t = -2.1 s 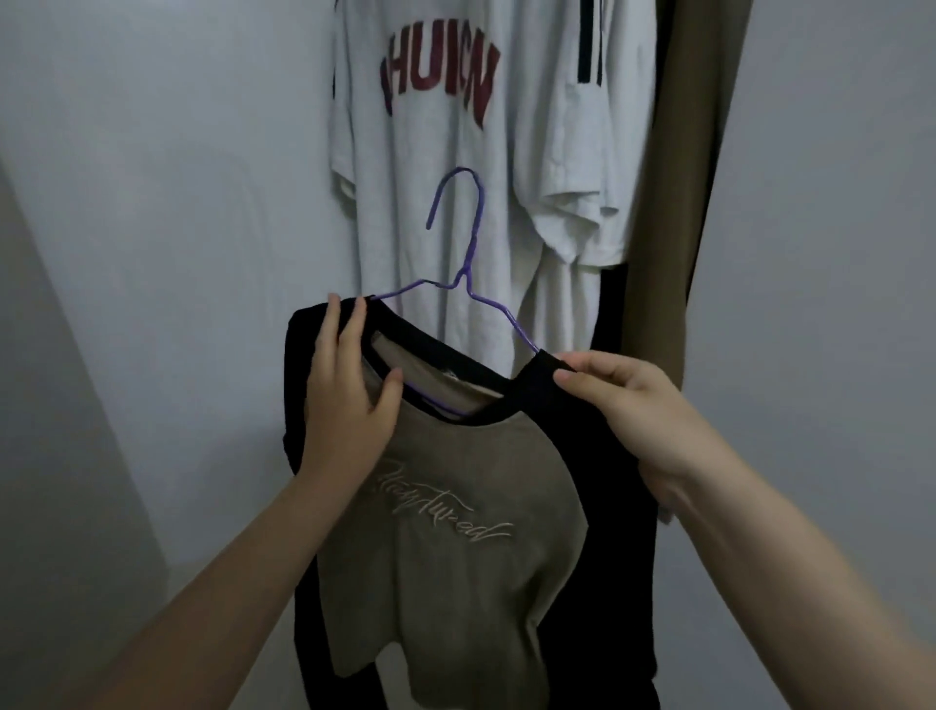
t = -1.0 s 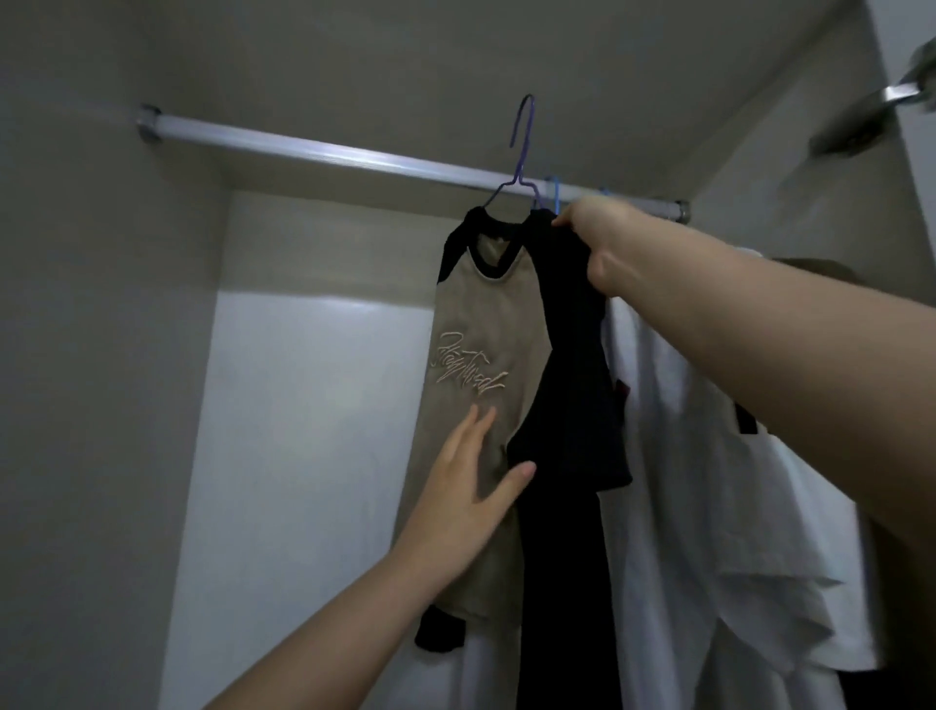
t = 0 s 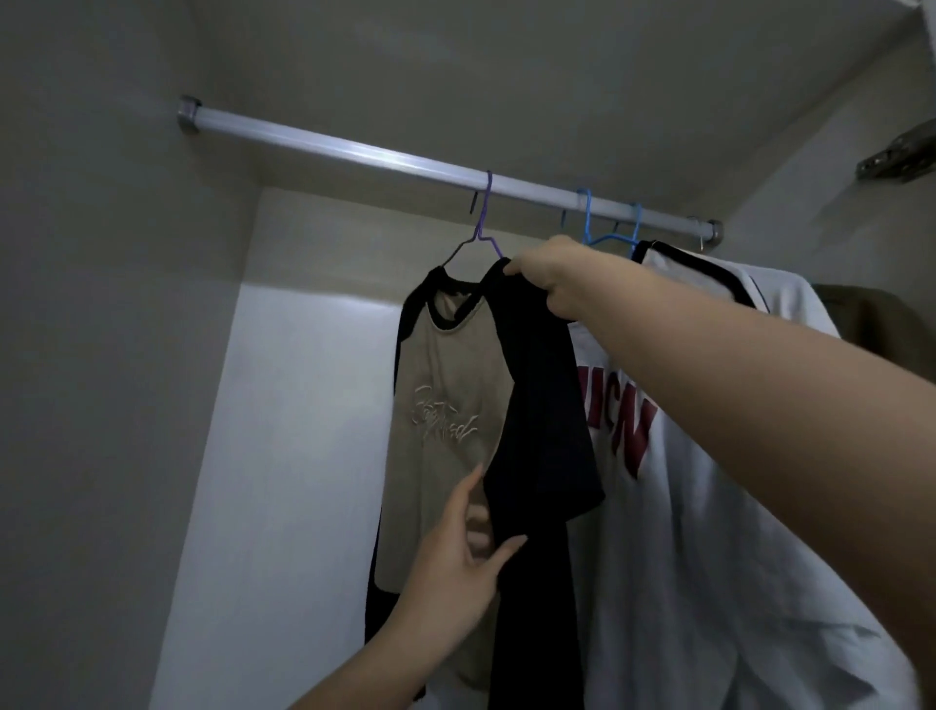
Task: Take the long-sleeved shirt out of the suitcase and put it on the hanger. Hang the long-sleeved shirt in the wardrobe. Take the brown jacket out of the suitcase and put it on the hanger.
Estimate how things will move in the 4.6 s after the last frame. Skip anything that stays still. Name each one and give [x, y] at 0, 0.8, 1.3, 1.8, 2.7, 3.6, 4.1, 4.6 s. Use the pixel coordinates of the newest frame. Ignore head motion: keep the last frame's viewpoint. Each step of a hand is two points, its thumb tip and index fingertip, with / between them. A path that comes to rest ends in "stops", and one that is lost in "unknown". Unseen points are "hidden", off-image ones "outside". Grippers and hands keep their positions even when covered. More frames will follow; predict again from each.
tan and black long-sleeved shirt: [475, 447] [467, 462] [493, 485] [494, 587] hidden hidden hidden hidden
purple wire hanger: [477, 240] [445, 271] hidden hidden hidden hidden hidden hidden
left hand: [525, 535]/[492, 458] outside outside outside unknown
right hand: [506, 271]/[514, 276] outside outside outside unknown

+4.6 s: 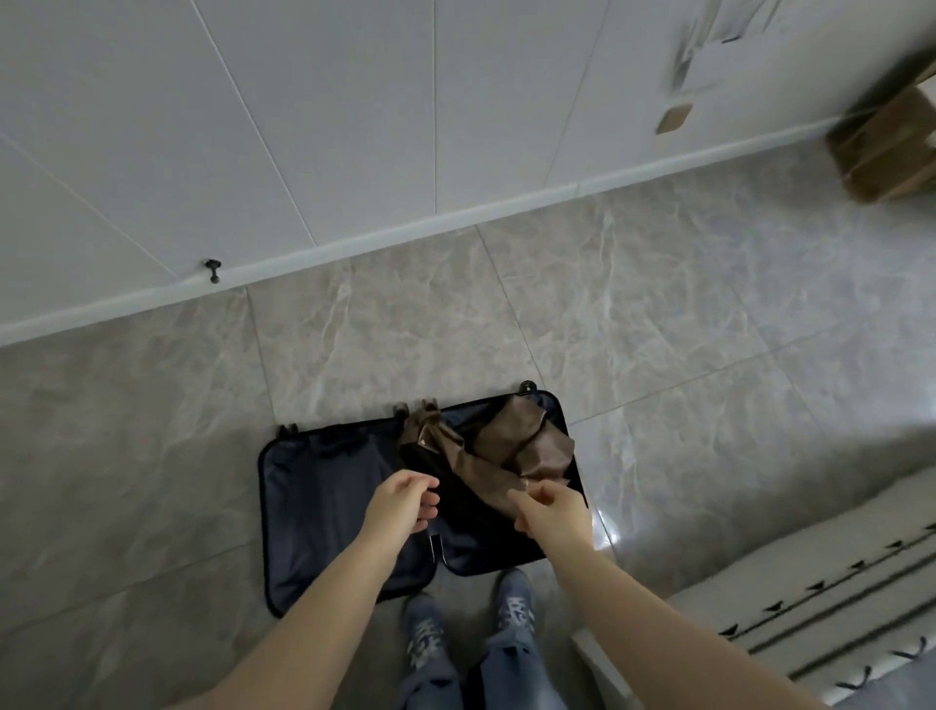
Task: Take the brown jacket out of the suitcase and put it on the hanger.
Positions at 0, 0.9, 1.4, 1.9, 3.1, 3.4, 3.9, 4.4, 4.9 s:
brown leather jacket: [500, 454] [507, 463] [494, 469] [492, 486] [649, 588] [598, 596] [637, 605] [739, 518] [744, 592]
left hand: [422, 482]/[438, 486] [394, 506]/[405, 507] [415, 518]/[428, 517] [454, 530]/[455, 509] unknown
right hand: [511, 491]/[519, 514] [459, 479]/[460, 478] [492, 486]/[486, 484] [489, 499]/[497, 527] outside unknown

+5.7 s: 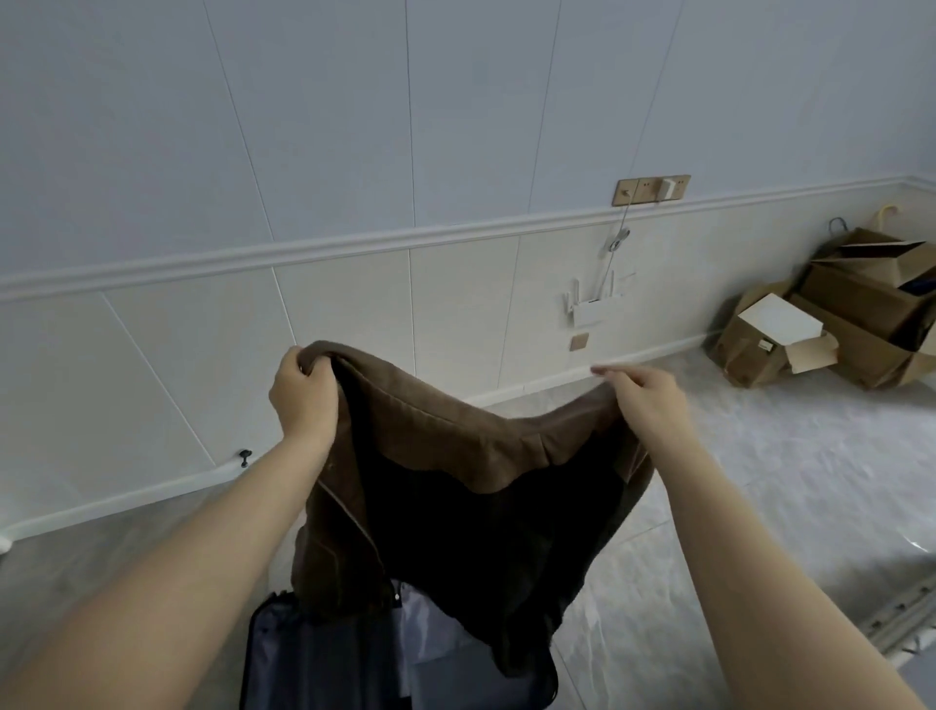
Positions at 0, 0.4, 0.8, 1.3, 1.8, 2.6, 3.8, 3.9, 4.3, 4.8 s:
brown leather jacket: [468, 512] [488, 492] [531, 504] [595, 558] outside hidden outside outside outside outside
left hand: [314, 364]/[326, 367] [355, 314]/[373, 307] [399, 326]/[417, 319] [514, 345]/[534, 311] [764, 505]/[804, 502] unknown
right hand: [606, 371]/[587, 371] [596, 454]/[616, 474] [662, 436]/[648, 448] outside/[893, 602] unknown

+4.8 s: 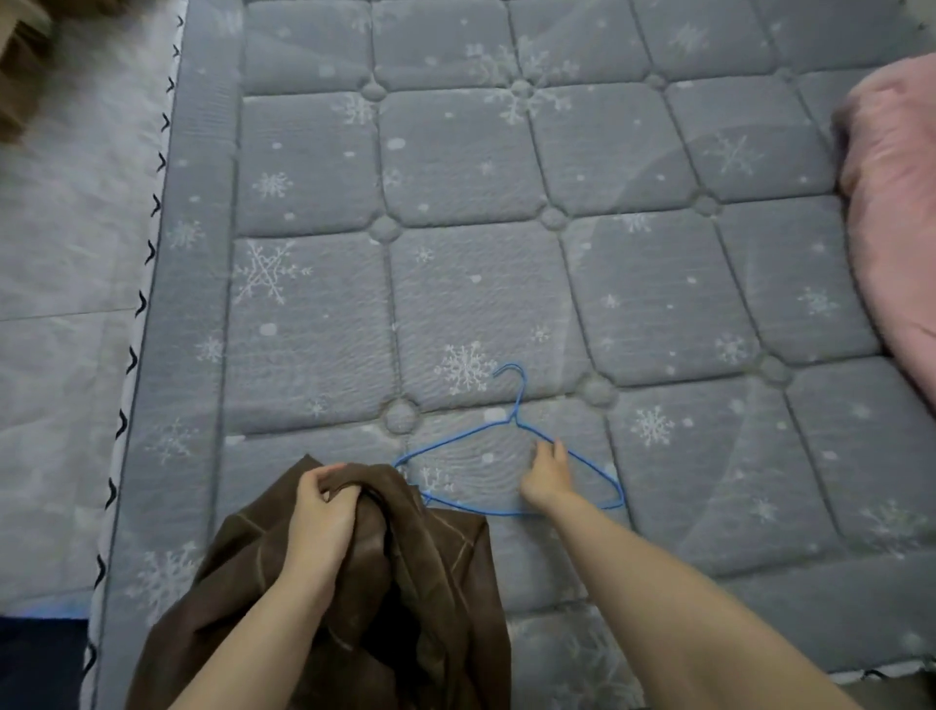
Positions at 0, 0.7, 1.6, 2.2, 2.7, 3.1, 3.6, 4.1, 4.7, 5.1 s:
brown leather jacket: [366, 593] [368, 607] outside outside outside outside outside outside hidden hidden
blue wire hanger: [513, 430] [509, 439] outside outside outside outside outside outside hidden hidden
left hand: [352, 478]/[348, 468] [369, 478]/[378, 493] [101, 597]/[129, 559] outside outside unknown
right hand: [530, 477]/[540, 441] [522, 449]/[525, 458] outside outside outside outside outside outside unknown

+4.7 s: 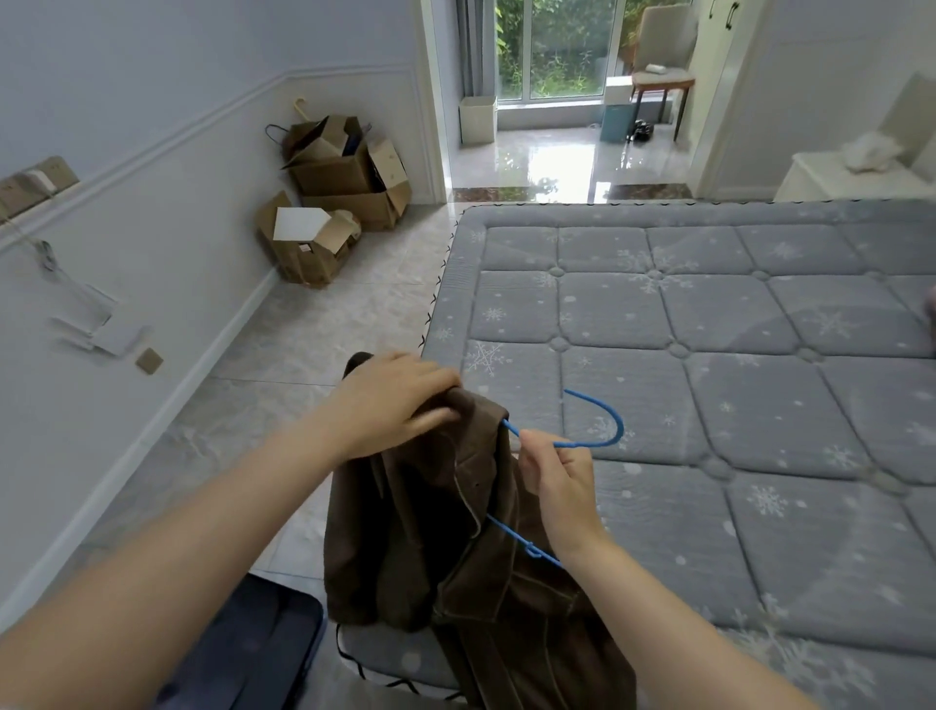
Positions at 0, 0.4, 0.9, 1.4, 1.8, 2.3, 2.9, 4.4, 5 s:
brown leather jacket: [446, 542] [445, 518] [447, 533] [479, 531] [482, 538] [430, 467] [398, 426] outside hidden
blue wire hanger: [544, 447] [524, 341] [514, 348] [470, 360] [499, 390] [419, 224] [397, 103] hidden hidden
left hand: [454, 409]/[447, 398] [433, 348]/[407, 356] [412, 357]/[385, 370] [381, 373]/[352, 385] [416, 404]/[386, 415] [297, 267]/[290, 288] [184, 253]/[200, 226] unknown
right hand: [522, 429]/[537, 476] [529, 498]/[555, 518] [532, 520]/[528, 516] [616, 402]/[640, 432] [568, 324]/[569, 369] [495, 369]/[488, 363] [562, 159]/[575, 200] [115, 435]/[205, 434] unknown

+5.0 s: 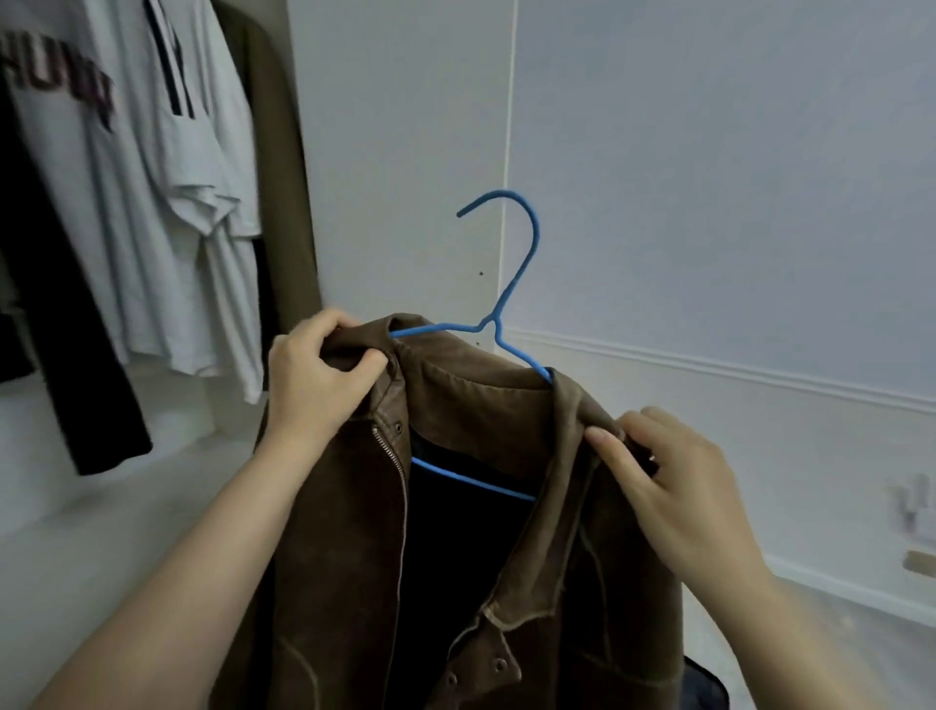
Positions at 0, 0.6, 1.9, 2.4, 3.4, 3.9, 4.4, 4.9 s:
brown leather jacket: [461, 549] [345, 454] outside outside outside outside outside outside
blue wire hanger: [493, 325] [303, 261] outside outside outside outside hidden hidden
left hand: [372, 349]/[363, 346] [186, 321]/[182, 320] outside outside outside outside [21, 464]/outside [106, 536]/[98, 532]
right hand: [595, 433]/[627, 475] [379, 333]/[401, 365] outside outside outside outside [128, 480]/[116, 474] [221, 534]/[201, 533]

